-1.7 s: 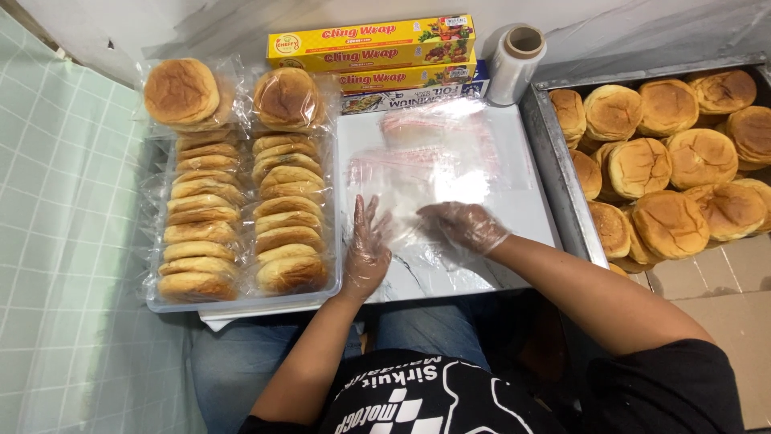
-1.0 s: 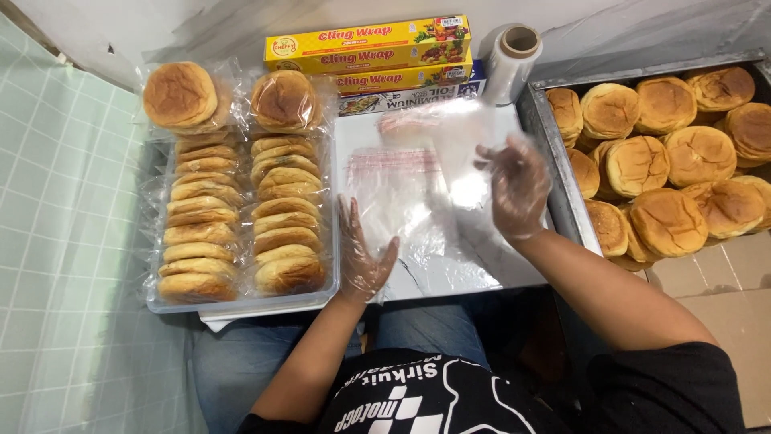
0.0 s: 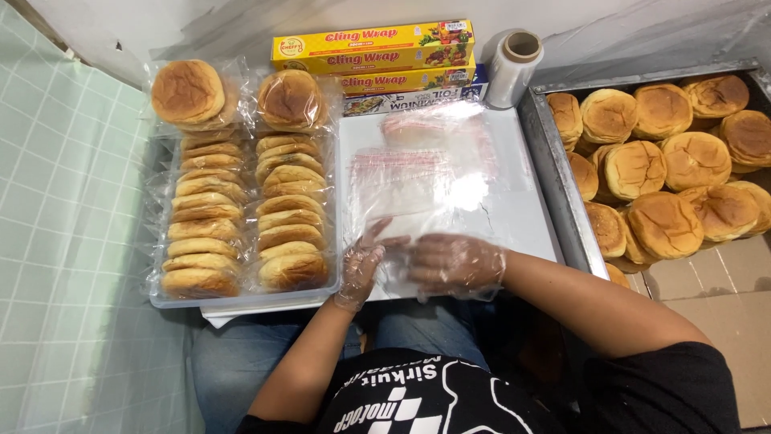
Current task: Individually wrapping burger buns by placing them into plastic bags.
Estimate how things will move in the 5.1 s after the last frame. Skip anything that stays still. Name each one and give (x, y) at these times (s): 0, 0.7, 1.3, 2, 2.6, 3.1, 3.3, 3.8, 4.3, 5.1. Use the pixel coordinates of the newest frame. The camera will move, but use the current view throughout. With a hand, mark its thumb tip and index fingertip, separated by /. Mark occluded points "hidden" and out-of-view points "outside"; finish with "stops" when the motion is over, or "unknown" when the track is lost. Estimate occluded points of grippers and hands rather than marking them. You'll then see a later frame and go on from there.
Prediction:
left hand: (377, 246)/(385, 215) (395, 281)/(404, 235) (386, 263)/(397, 255) (406, 252)/(404, 245) (408, 252)/(407, 249) (403, 245)/(402, 251) (399, 245)/(398, 253) (402, 251)/(395, 250) (391, 245)/(389, 250) (410, 264)/(406, 262)
right hand: (422, 289)/(404, 275) (415, 244)/(411, 235) (416, 247)/(414, 248) (423, 243)/(413, 224) (422, 241)/(407, 215) (423, 246)/(409, 222) (420, 243)/(408, 214) (410, 258)/(410, 243) (408, 256)/(416, 251) (413, 283)/(409, 263)

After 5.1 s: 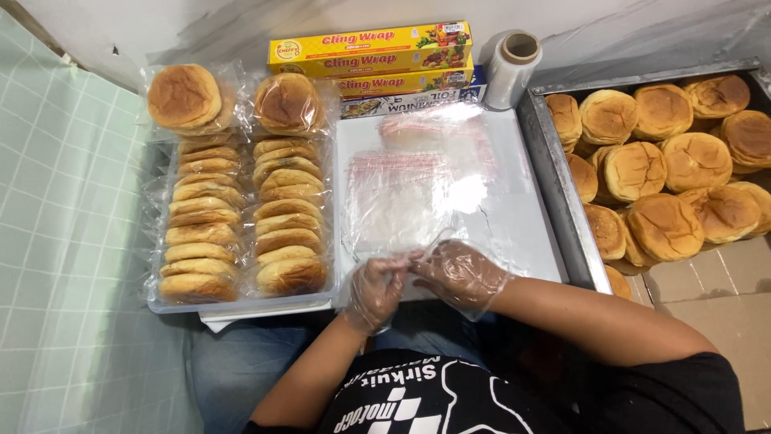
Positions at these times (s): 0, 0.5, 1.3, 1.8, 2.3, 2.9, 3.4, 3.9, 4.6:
golden burger bun: (725, 211) (725, 211) (725, 211) (725, 211) (725, 211) (722, 215) (739, 197) (466, 322) (429, 230)
clear plastic bag: (407, 251) (408, 259) (408, 248) (399, 249) (413, 226) (420, 224) (419, 225) (419, 222) (424, 227)
left hand: (409, 266)/(405, 264) (411, 293)/(421, 283) (436, 282)/(449, 260) (415, 264)/(431, 238) (382, 243)/(388, 214) (380, 237)/(384, 212) (380, 237)/(384, 212) (383, 237)/(387, 209) (387, 245)/(397, 209)
right hand: (413, 284)/(409, 264) (411, 271)/(397, 256) (410, 255)/(386, 228) (407, 280)/(391, 254) (466, 206)/(470, 186) (714, 201)/(748, 220) (713, 188)/outside (469, 300)/(441, 263) (448, 227)/(434, 201)

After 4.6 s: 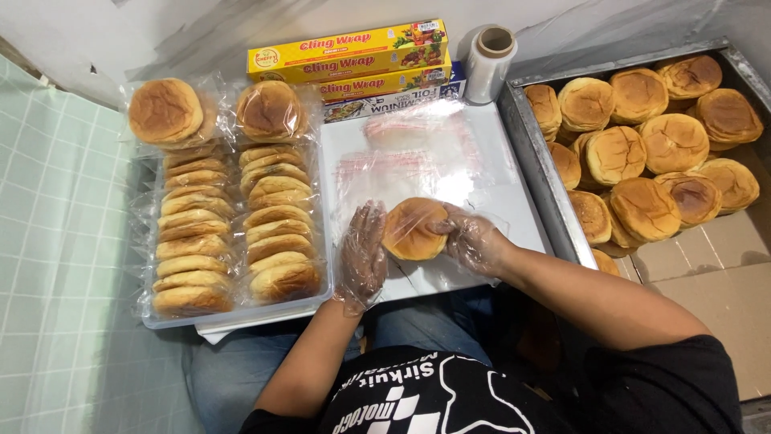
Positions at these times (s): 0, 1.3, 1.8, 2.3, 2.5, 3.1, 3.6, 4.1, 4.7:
golden burger bun: (416, 229) (409, 220) (397, 244) (391, 245) (394, 251) (379, 238) (380, 233) (390, 235) (419, 247)
clear plastic bag: (412, 227) (411, 223) (402, 242) (400, 243) (404, 246) (392, 234) (395, 229) (395, 234) (415, 245)
left hand: (376, 247)/(384, 211) (412, 279)/(386, 246) (378, 241)/(375, 222) (387, 247)/(386, 228) (390, 256)/(388, 239) (373, 238)/(378, 226) (370, 236)/(367, 217) (389, 245)/(388, 229) (375, 242)/(375, 224)
right hand: (436, 225)/(422, 200) (433, 208)/(419, 186) (425, 223)/(411, 206) (421, 235)/(417, 213) (428, 218)/(439, 207) (456, 172)/(442, 174) (438, 196)/(440, 181) (420, 214)/(405, 207) (425, 213)/(418, 216)

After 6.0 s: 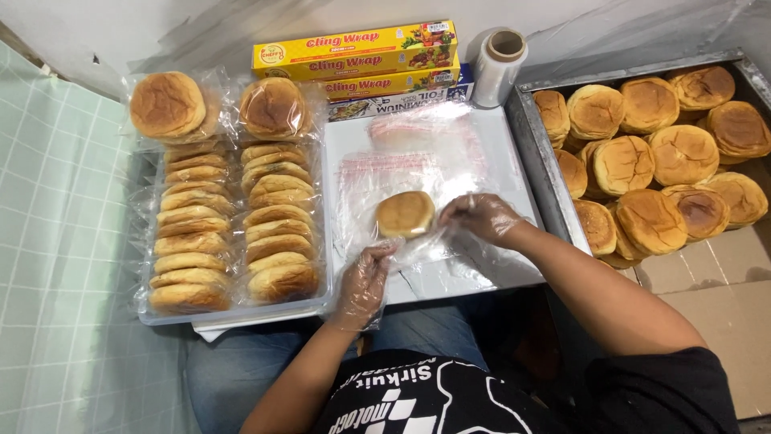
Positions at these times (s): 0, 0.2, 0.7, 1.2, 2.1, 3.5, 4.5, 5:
golden burger bun: (405, 215) (405, 220) (405, 219) (407, 220) (406, 220) (429, 187) (413, 242) (408, 258)
clear plastic bag: (408, 225) (408, 227) (408, 223) (408, 221) (407, 220) (429, 189) (413, 242) (408, 258)
left hand: (387, 258)/(390, 254) (398, 273)/(394, 265) (386, 249)/(380, 257) (380, 237)/(374, 243) (381, 245)/(393, 225) (392, 236)/(367, 205) (414, 247)/(411, 232) (416, 260)/(405, 245)
right hand: (450, 225)/(442, 223) (455, 239)/(445, 235) (448, 218)/(450, 228) (447, 213)/(448, 222) (448, 204)/(450, 193) (461, 186)/(452, 168) (429, 230)/(408, 219) (432, 223)/(424, 206)

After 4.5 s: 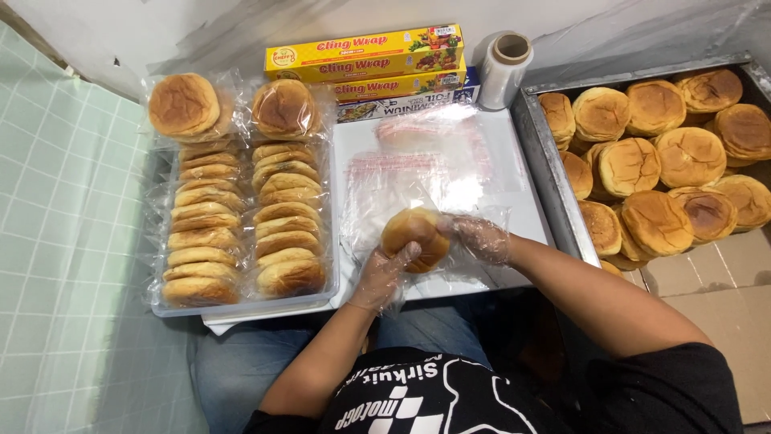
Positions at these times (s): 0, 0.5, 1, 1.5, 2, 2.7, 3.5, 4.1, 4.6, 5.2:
golden burger bun: (416, 239) (411, 255) (416, 269) (417, 278) (402, 246) (365, 242) (281, 104) (271, 96) stops
clear plastic bag: (416, 239) (411, 255) (416, 271) (417, 281) (402, 246) (365, 242) (281, 104) (271, 97) stops
left hand: (416, 243)/(414, 230) (418, 256)/(408, 242) (424, 272)/(417, 258) (425, 281)/(419, 267) (398, 244)/(390, 234) (374, 254)/(360, 227) (287, 106)/(286, 123) (274, 114)/(273, 127) (304, 172)/(315, 172) (417, 245)/(404, 222)
right hand: (431, 227)/(411, 216) (435, 221)/(428, 205) (440, 210)/(433, 185) (434, 242)/(422, 202) (431, 261)/(415, 220) (440, 250)/(421, 222) (437, 229)/(425, 214) (434, 229)/(424, 216) (438, 213)/(432, 204) (433, 265)/(425, 230)

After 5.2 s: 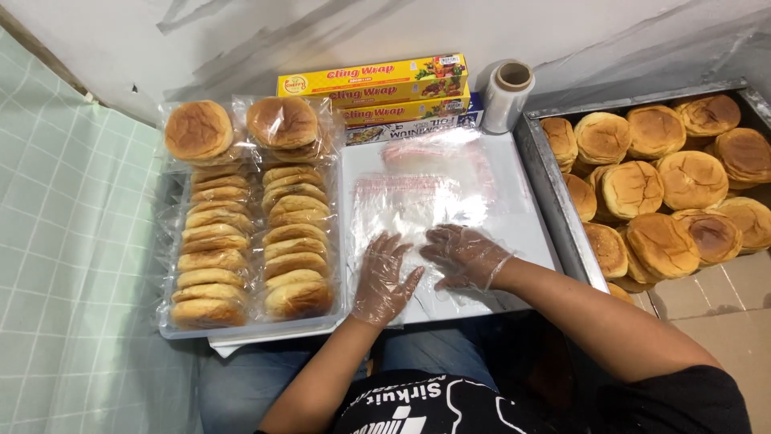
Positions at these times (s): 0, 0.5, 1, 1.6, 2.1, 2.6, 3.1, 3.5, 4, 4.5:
left hand: (422, 269)/(409, 246) (417, 259)/(406, 248) (413, 253)/(408, 249) (408, 247)/(407, 246) (408, 248)/(407, 248) (408, 249)/(406, 248) (410, 249)/(408, 248) (409, 250)/(407, 248) (415, 258)/(405, 244) (396, 243)/(395, 243)
right hand: (439, 288)/(430, 254) (438, 290)/(427, 253) (440, 286)/(425, 248) (439, 289)/(422, 249) (437, 287)/(419, 251) (438, 283)/(422, 248) (452, 268)/(422, 247) (436, 260)/(426, 239) (437, 245)/(426, 230) (442, 235)/(437, 228)

